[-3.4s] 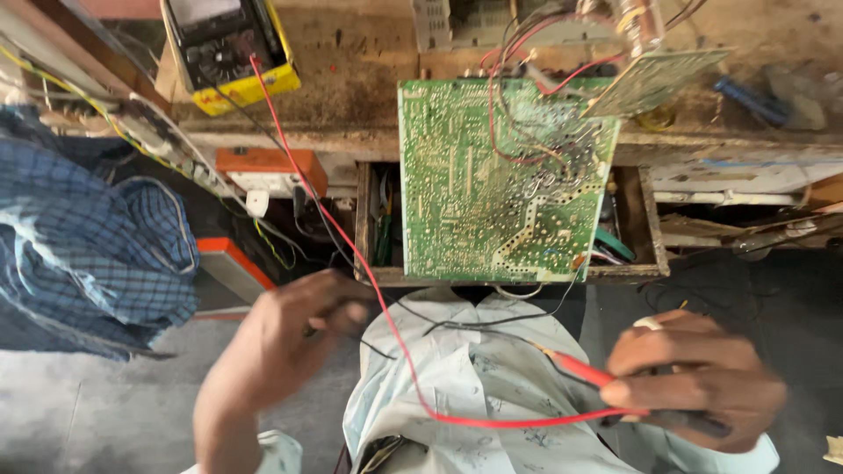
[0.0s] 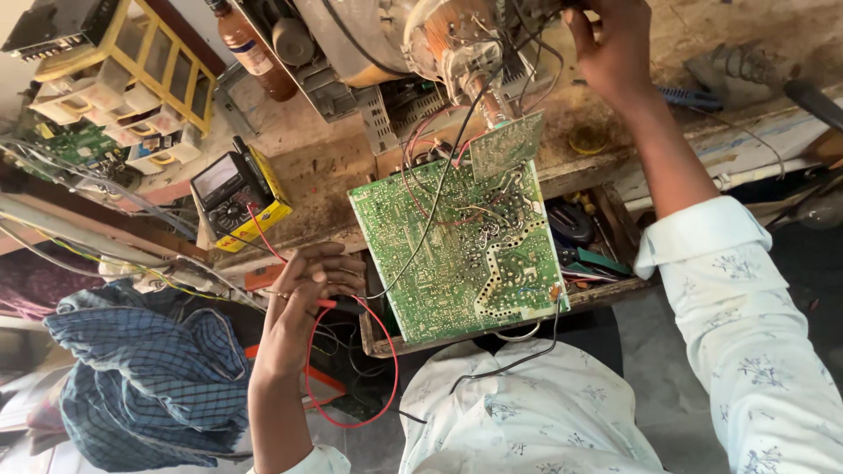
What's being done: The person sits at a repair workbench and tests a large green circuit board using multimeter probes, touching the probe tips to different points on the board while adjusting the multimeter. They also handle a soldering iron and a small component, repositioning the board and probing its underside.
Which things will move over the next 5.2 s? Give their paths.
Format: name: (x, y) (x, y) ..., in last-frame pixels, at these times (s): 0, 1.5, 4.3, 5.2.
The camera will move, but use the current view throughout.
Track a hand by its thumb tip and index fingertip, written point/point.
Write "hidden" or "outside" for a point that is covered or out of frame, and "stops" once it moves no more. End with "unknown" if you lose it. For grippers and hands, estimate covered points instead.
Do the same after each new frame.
red multimeter probe with black end: (306, 300) (511, 351) (540, 372) (573, 262)
left hand: (322, 278)/(341, 251) (471, 357)/(475, 360) unknown
right hand: outside (523, 376)/(517, 347) (510, 377)/(504, 353) (548, 249)/(553, 241)

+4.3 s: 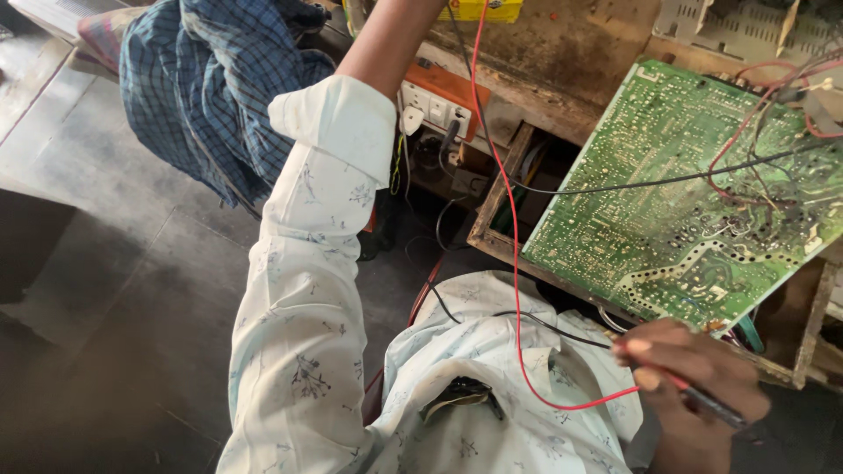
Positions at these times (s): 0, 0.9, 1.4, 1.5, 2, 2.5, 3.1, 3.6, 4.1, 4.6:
red multimeter probe with black end: (678, 383) (779, 313) (761, 285) (760, 283) (754, 272) (752, 271) (764, 278) (761, 283) (758, 280) (749, 276)
right hand: (637, 362)/(643, 337) (762, 280)/(777, 279) (749, 263)/(764, 253) (749, 261)/(764, 250) (743, 260)/(752, 250) (743, 268)/(751, 256) (748, 279)/(759, 266) (752, 264)/(762, 255) (746, 262)/(761, 251) (738, 258)/(752, 245)

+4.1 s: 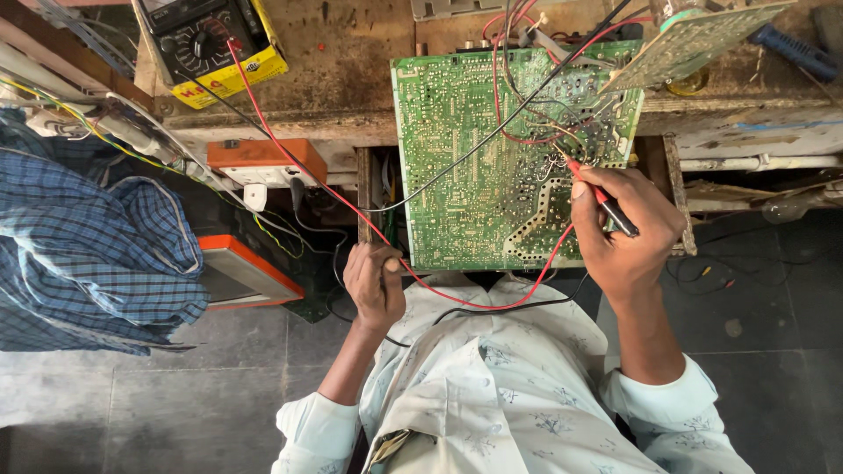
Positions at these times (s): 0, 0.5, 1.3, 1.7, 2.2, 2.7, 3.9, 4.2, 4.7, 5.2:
red multimeter probe with black end: (598, 191) (589, 191) (590, 196) (582, 190) (585, 182) (599, 188) (592, 173) (603, 168) stops
right hand: (583, 180)/(587, 166) (574, 180)/(578, 165) (578, 187)/(579, 171) (568, 181)/(572, 163) (574, 178)/(575, 167) (586, 176)/(589, 166) (580, 164)/(584, 153) (590, 158)/(597, 154) (594, 161)/(598, 155) (587, 159)/(593, 153)

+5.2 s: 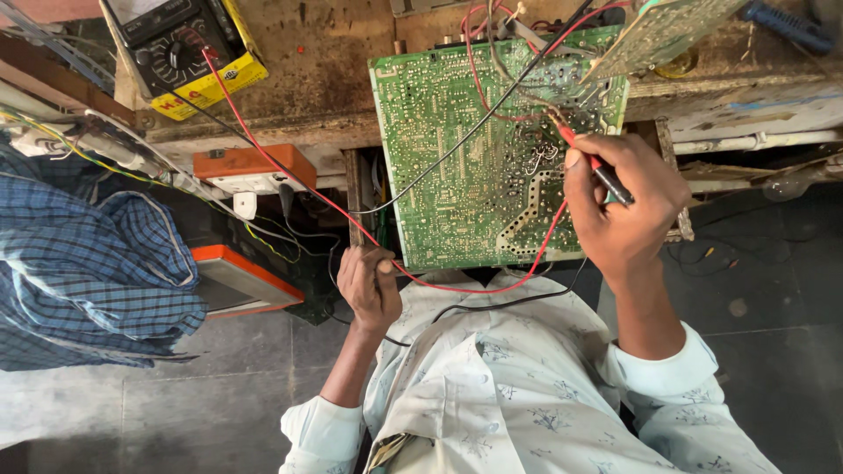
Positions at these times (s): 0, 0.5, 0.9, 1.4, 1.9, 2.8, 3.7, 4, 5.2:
red multimeter probe with black end: (591, 159) (600, 143) (603, 142) (595, 152) (602, 144) (598, 148) (594, 160) (585, 168) (586, 178)
right hand: (575, 149)/(581, 142) (583, 135)/(592, 131) (585, 134)/(594, 129) (578, 142)/(584, 138) (587, 136)/(593, 132) (583, 140)/(590, 135) (576, 149)/(583, 146) (569, 161)/(573, 149) (572, 169)/(577, 159)

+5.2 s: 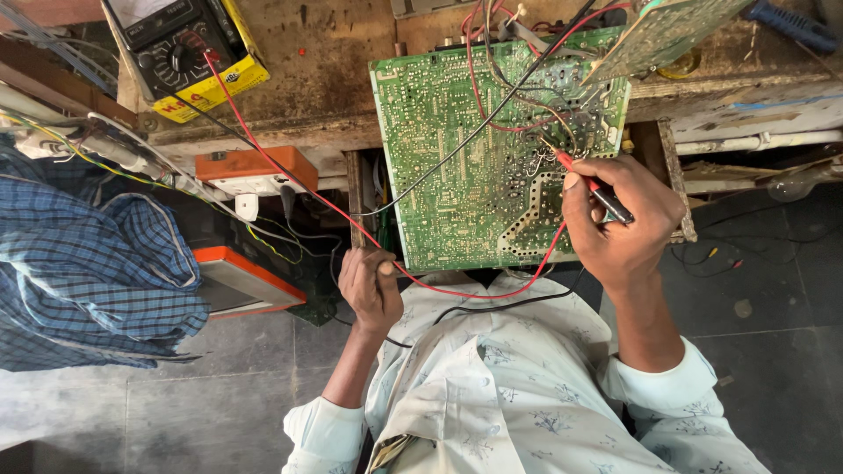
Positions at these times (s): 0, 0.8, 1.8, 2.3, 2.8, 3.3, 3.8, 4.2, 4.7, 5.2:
red multimeter probe with black end: (587, 180) (589, 179) (598, 168) (603, 170) (599, 176) (588, 184) (573, 180) (581, 173) (587, 179) (598, 185)
black analog multimeter in yellow box: (188, 50) (188, 50) (188, 50) (188, 50) (200, 62) (208, 44) (228, 49) stops
left hand: (389, 258)/(388, 256) (389, 257)/(388, 255) (395, 252)/(394, 252) (396, 253)/(393, 252) (234, 137)/(167, 90) (245, 113)/(194, 78) (255, 130)/(188, 92) (243, 129)/(174, 93) (237, 130)/(177, 103) (236, 125)/(158, 98)
right hand: (573, 172)/(578, 162) (575, 167)/(577, 159) (590, 173)/(591, 165) (592, 180)/(595, 168) (588, 176)/(591, 167) (571, 174)/(577, 168) (562, 175)/(565, 164) (568, 168)/(570, 161) (574, 173)/(577, 159) (585, 173)/(589, 164)

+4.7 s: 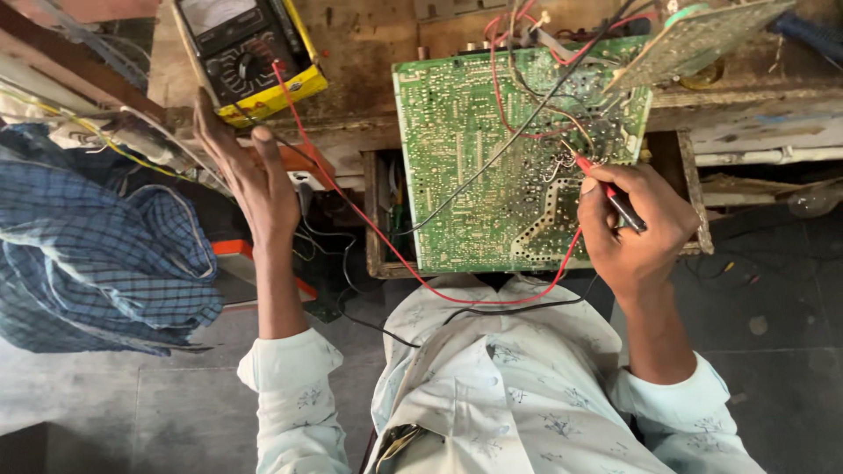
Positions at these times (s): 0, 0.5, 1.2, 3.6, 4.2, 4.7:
red multimeter probe with black end: (605, 186) (616, 192) (616, 194) (813, 204) hidden hidden
black power plug with cord: (304, 195) (304, 195) (304, 195) (300, 197) (458, 339) (526, 321)
left hand: (260, 128)/(203, 100) (260, 123)/(186, 94) (265, 128)/(211, 95) (310, 197)/(302, 216) (440, 352)/(428, 332) (510, 333)/(506, 323)
right hand: (592, 180)/(595, 166) (603, 180)/(608, 171) (603, 183)/(608, 172) (807, 216)/(836, 186) unknown

